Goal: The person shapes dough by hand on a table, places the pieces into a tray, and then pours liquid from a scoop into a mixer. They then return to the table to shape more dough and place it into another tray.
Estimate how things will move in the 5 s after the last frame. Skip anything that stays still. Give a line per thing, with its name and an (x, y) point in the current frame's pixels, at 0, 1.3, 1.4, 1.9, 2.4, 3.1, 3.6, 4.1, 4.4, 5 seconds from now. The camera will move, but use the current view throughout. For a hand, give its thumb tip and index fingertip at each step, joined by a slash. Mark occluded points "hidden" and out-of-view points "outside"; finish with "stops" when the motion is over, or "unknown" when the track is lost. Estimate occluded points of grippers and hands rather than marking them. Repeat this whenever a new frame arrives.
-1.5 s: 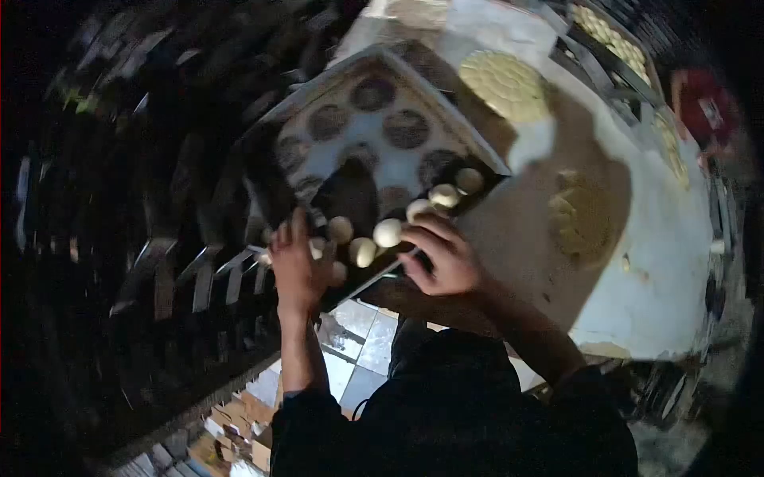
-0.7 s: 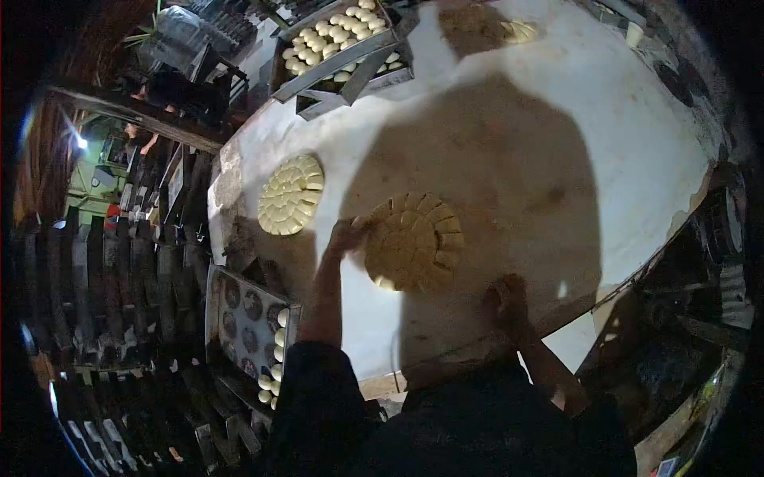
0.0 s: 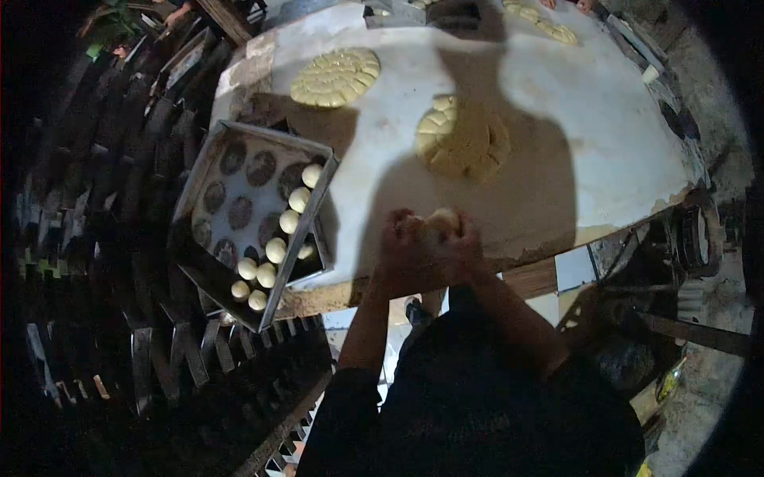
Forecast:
dough ball: (409, 227) hidden hidden (258, 238) (254, 248) stops
dough ball: (443, 222) hidden hidden hidden (267, 217) stops
dough ball: hidden hidden hidden hidden hidden hidden (359, 246) (388, 250) hidden hidden
left hand: (418, 227)/(414, 217) (396, 210)/(391, 207) (404, 191)/(400, 186) (263, 240)/(251, 223) (247, 248)/(220, 228) (437, 147)/(410, 153) (369, 243)/(354, 236) (400, 252)/(388, 245) (406, 199)/(388, 192) (439, 191)/(430, 188)
right hand: (443, 224)/(449, 217) (525, 174)/(530, 162) (514, 161)/(519, 154) (432, 200)/(432, 195) (289, 224)/(283, 213) (526, 193)/(527, 190) (476, 226)/(476, 221) (516, 214)/(521, 203) (531, 189)/(540, 172) (513, 186)/(518, 170)

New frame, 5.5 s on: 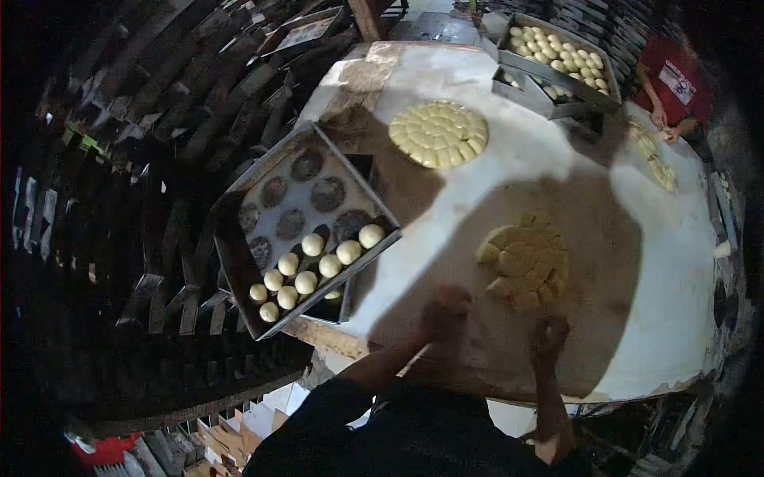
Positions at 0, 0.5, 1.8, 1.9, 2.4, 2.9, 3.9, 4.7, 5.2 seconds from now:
dough ball: hidden (417, 249) (362, 210) stops
dough ball: hidden hidden (426, 284) (407, 294) (417, 324) hidden hidden (250, 273) (250, 273)
dough ball: hidden hidden (441, 277) (426, 286) (520, 346) hidden hidden (265, 257) (265, 257)
left hand: (464, 311)/(466, 302) (328, 235)/(327, 213) (427, 287)/(404, 275) (405, 299)/(398, 287) (418, 329)/(415, 316) (485, 330)/(483, 319) (440, 326)/(448, 313) (250, 276)/(245, 261) (538, 218)/(535, 200)
right hand: (548, 321)/(550, 320) (371, 258)/(381, 234) (550, 340)/(555, 336) (506, 344)/(512, 335) (531, 356)/(535, 352) (520, 340)/(532, 324) (545, 336)/(551, 330) (262, 272)/(258, 261) (549, 336)/(551, 335)

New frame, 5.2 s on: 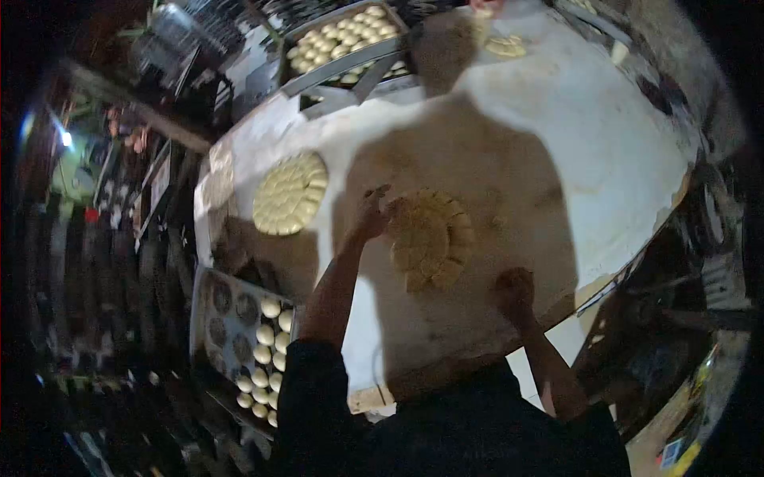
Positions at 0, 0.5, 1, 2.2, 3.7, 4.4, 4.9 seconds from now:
dough ball: hidden (382, 228) (390, 330) hidden (241, 363) stops
dough ball: hidden hidden (410, 316) hidden (244, 342) stops
dough ball: hidden hidden hidden hidden hidden (384, 249) (367, 363)
left hand: (398, 202)/(388, 188) (392, 214)/(373, 216) (367, 342)/(371, 338) (395, 295)/(388, 290) (257, 357)/(231, 333) (385, 236)/(382, 233) (366, 366)/(371, 354)
right hand: (498, 281)/(501, 278) (504, 266)/(508, 263) (408, 340)/(414, 329) (472, 285)/(475, 267) (337, 329)/(341, 320) (510, 271)/(516, 268) (399, 354)/(404, 341)

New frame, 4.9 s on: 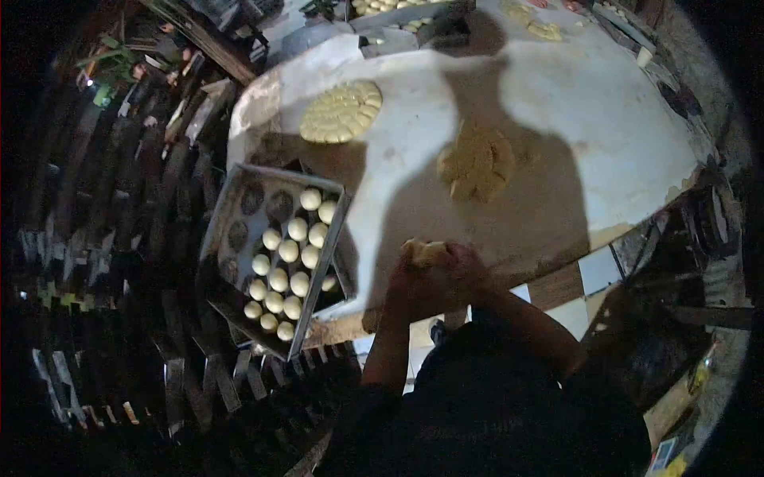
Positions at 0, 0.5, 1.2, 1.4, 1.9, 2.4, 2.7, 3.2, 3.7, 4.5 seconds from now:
dough ball: (414, 252) hidden hidden hidden hidden (277, 219) stops
dough ball: (434, 253) hidden hidden hidden hidden (289, 192) stops
dough ball: hidden hidden hidden hidden hidden hidden hidden (455, 176) (380, 224) hidden
left hand: (413, 254)/(419, 244) (414, 269)/(402, 261) (427, 201)/(417, 199) (447, 242)/(445, 238) (437, 256)/(431, 235) (277, 223)/(267, 203) (273, 197)/(245, 173) (465, 158)/(438, 154) (385, 218)/(378, 216) (412, 271)/(406, 262)
right hand: (442, 254)/(446, 246) (546, 234)/(553, 222) (519, 188)/(521, 174) (534, 220)/(532, 206) (531, 210)/(531, 208) (264, 199)/(259, 187) (373, 181)/(374, 171) (537, 219)/(543, 209) (536, 212)/(536, 210) (553, 227)/(556, 218)

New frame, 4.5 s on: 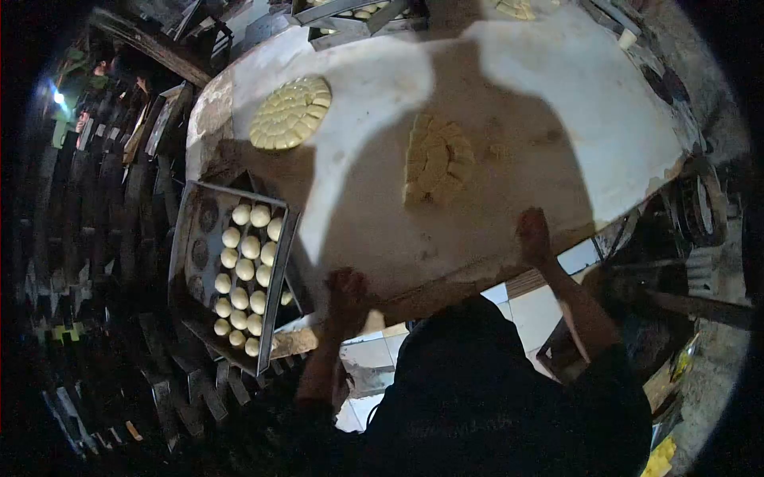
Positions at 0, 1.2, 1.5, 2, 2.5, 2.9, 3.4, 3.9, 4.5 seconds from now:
dough ball: hidden hidden hidden (281, 294) (230, 309) (204, 316) stops
dough ball: hidden hidden hidden hidden hidden hidden (412, 172) (336, 260) hidden
left hand: (366, 281)/(358, 273) (367, 213)/(364, 214) (334, 231)/(335, 229) (281, 314)/(274, 296) (197, 322)/(190, 314) (355, 230)/(347, 212) (418, 155)/(398, 154) (341, 258)/(335, 253) (366, 291)/(355, 284)
right hand: (514, 226)/(519, 215) (483, 190)/(487, 176) (501, 158)/(508, 155) (476, 180)/(478, 180) (204, 314)/(195, 303) (393, 198)/(397, 192) (504, 218)/(505, 210) (432, 252)/(427, 251) (506, 229)/(508, 223)

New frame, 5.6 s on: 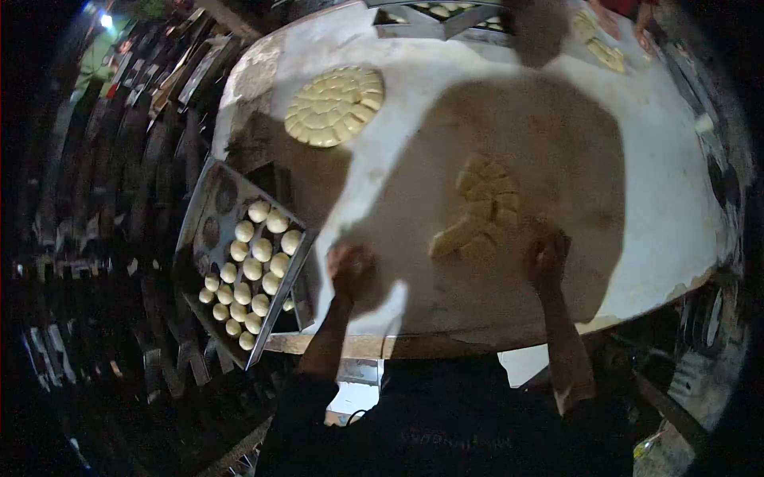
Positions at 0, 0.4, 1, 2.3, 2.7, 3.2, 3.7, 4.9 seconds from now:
dough ball: hidden hidden hidden (372, 305) (375, 338) hidden hidden (223, 220)
dough ball: hidden hidden hidden (399, 306) (422, 335) hidden hidden (200, 229)
left hand: (370, 259)/(363, 255) (360, 332)/(359, 307) (210, 272)/(189, 251) (380, 310)/(371, 297) (372, 347)/(364, 332) (394, 270)/(376, 255) (398, 258)/(394, 254) (227, 229)/(220, 212)
right hand: (533, 243)/(544, 232) (539, 278)/(542, 282) (205, 268)/(203, 256) (488, 304)/(491, 296) (414, 340)/(433, 322) (527, 273)/(537, 249) (506, 259)/(517, 241) (201, 238)/(194, 218)

